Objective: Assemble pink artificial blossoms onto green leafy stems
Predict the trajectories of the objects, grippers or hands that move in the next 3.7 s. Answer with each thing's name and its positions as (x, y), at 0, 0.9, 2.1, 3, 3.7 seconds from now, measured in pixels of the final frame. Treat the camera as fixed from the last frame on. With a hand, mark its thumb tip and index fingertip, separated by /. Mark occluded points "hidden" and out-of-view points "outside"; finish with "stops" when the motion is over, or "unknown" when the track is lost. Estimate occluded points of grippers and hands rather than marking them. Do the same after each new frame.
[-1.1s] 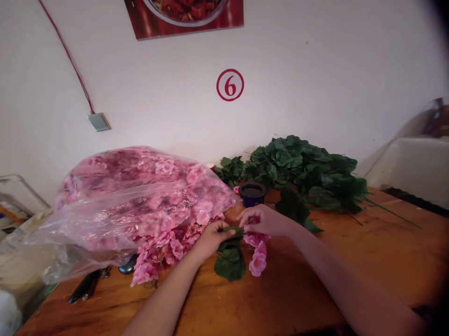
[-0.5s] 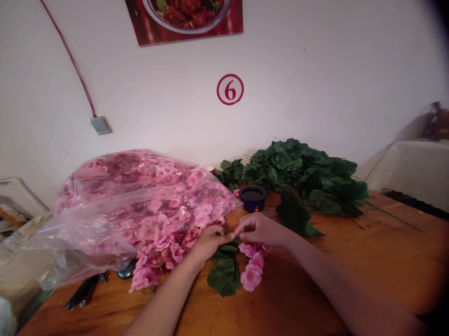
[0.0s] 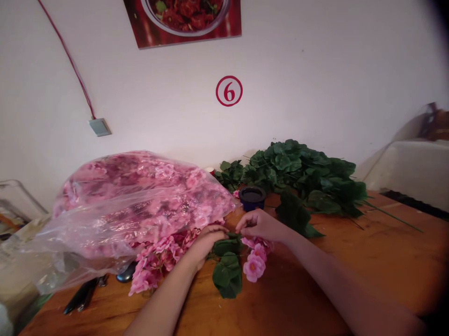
left hand: (228, 237)/(229, 233) (238, 245)/(231, 242) (229, 240)/(231, 232) (229, 248)/(235, 239) (238, 243)/(235, 250)
right hand: (241, 234)/(236, 232) (239, 235)/(236, 233) (238, 244)/(232, 247) (240, 237)/(235, 239) (241, 239)/(236, 238)

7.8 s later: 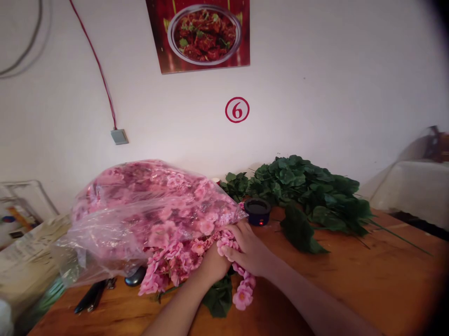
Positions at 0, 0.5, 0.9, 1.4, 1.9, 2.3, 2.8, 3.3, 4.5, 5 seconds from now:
green leafy stem with pink blossoms: (227, 285) (226, 283) (226, 283) (227, 276) (228, 276) (228, 277) (229, 278) (230, 276) (233, 274) (233, 274)
pink blossom sprig: (227, 244) (227, 243) (227, 241) (262, 209) (265, 208) (268, 208) (268, 208) (272, 205) (269, 206) (268, 207)
left hand: (237, 247)/(244, 241) (236, 244)/(242, 237) (237, 241)/(243, 239) (239, 243)/(235, 242) (238, 246)/(237, 248) (237, 248)/(238, 248) (238, 248)/(238, 251) (234, 252)/(235, 254) (239, 246)/(237, 250) (239, 247)/(237, 250)
right hand: (226, 250)/(224, 230) (226, 251)/(224, 235) (232, 241)/(228, 245) (262, 206)/(263, 207) unknown

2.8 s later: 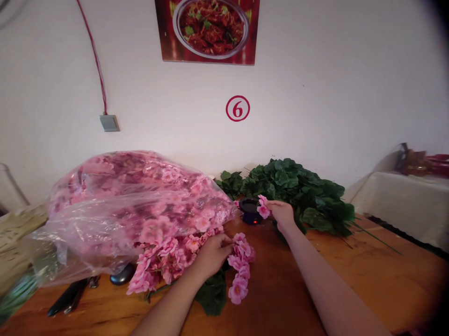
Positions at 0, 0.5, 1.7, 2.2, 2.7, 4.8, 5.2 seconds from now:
pink blossom sprig: (263, 207) (268, 204) (265, 206) (263, 207) (265, 205) (250, 221) (250, 219)
left hand: (234, 245)/(234, 248) (229, 250)/(231, 251) (235, 244)/(233, 248) (235, 245)/(233, 248) (236, 244)/(233, 247) (232, 237)/(227, 242) (232, 238)/(227, 242)
right hand: (265, 204)/(265, 202) (271, 205)/(270, 201) (265, 202)/(265, 200) (264, 203)/(265, 201) (266, 202)/(267, 200) (252, 222)/(248, 221) (251, 211)/(248, 218)

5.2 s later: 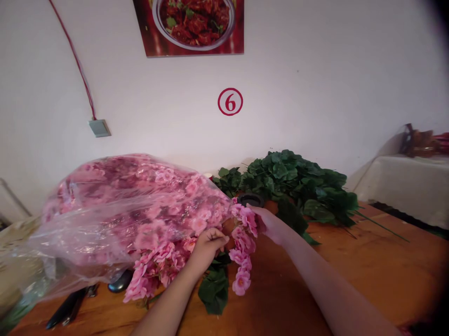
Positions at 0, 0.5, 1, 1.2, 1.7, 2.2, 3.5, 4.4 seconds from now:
green leafy stem with pink blossoms: (225, 272) (224, 272) (224, 272) (223, 273) (223, 274) (225, 269) (244, 273) (244, 276)
pink blossom sprig: (246, 217) (240, 220) (237, 221) (237, 221) (236, 223) (241, 224) (248, 227) (260, 233)
left hand: (229, 238)/(224, 242) (230, 240)/(226, 245) (227, 240)/(225, 246) (228, 242)/(226, 247) (227, 244)/(226, 248) (227, 238)/(223, 240) (233, 257)/(241, 247) (238, 259)/(247, 243)
right hand: (247, 209)/(245, 217) (237, 229)/(239, 232) (237, 230)/(240, 235) (236, 231)/(239, 236) (237, 234)/(240, 237) (239, 229)/(243, 233) (248, 230)/(245, 223) (221, 237)/(220, 249)

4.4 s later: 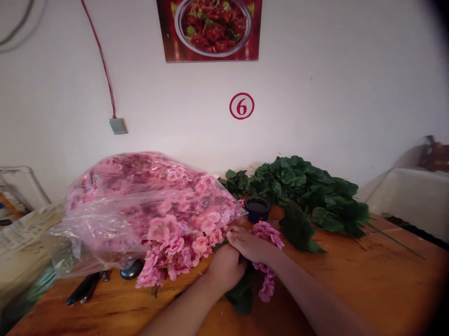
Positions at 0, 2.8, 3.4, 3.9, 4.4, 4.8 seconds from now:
right hand: (229, 235)/(227, 247) (235, 229)/(231, 218) (239, 229)/(232, 217) (231, 265)/(230, 213) (229, 261)/(219, 240) (230, 246)/(230, 252)

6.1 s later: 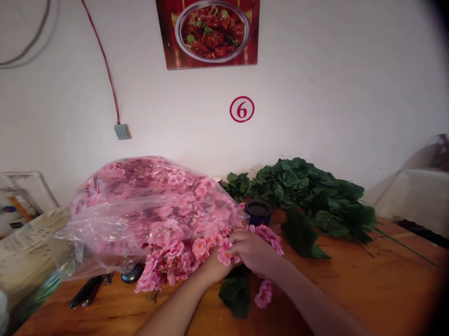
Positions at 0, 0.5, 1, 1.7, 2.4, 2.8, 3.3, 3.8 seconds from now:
green leafy stem with pink blossoms: (245, 280) (247, 276) (246, 274) (246, 274) (246, 274) (244, 270) stops
pink blossom sprig: (226, 251) (268, 205) (266, 204) (263, 204) (271, 204) (269, 206) (251, 225) (250, 226)
left hand: (245, 258)/(248, 249) (248, 258)/(244, 253) (246, 255)/(246, 254) (245, 255)/(246, 255) (243, 256)/(244, 252) (241, 249)/(243, 246) (241, 245)/(239, 247) (240, 245)/(239, 246)
right hand: (236, 251)/(225, 262) (275, 204)/(271, 204) (272, 204)/(266, 205) (269, 205)/(263, 207) (277, 204)/(271, 204) (271, 207)/(269, 202) (256, 223)/(252, 219) (256, 224)/(251, 218)

